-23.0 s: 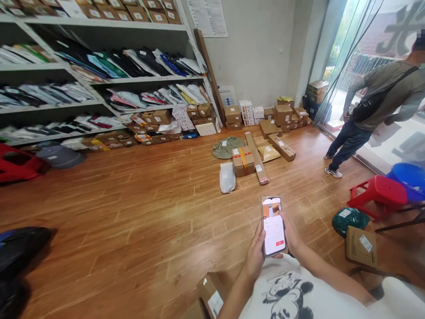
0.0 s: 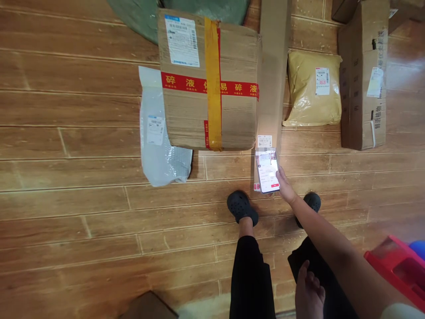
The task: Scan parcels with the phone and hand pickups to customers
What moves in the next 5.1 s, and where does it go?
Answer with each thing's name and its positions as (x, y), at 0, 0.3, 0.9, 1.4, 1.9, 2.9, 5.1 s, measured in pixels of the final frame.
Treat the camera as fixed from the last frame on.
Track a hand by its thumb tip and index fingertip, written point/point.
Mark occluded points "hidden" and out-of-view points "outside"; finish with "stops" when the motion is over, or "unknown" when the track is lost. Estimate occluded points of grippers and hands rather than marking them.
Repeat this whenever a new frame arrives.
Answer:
smartphone: (268, 171) (269, 172) (268, 173) (268, 174) (269, 187) outside hidden
left hand: (301, 267)/(305, 262) (302, 267)/(305, 262) (305, 264)/(304, 263) (305, 265)/(305, 263) (292, 265)/(292, 264) outside (117, 272)/(140, 274)
right hand: (272, 173)/(270, 163) (266, 191)/(270, 163) (265, 193)/(270, 165) (265, 195)/(270, 168) (273, 216)/(269, 176) unknown

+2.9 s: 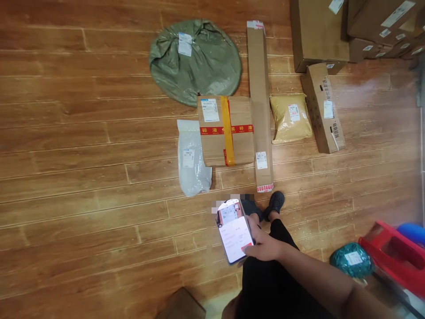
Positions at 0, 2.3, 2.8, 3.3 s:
smartphone: (234, 230) hidden (191, 119) (178, 113)
left hand: (242, 299)/(247, 301) (193, 230)/(201, 233) stops

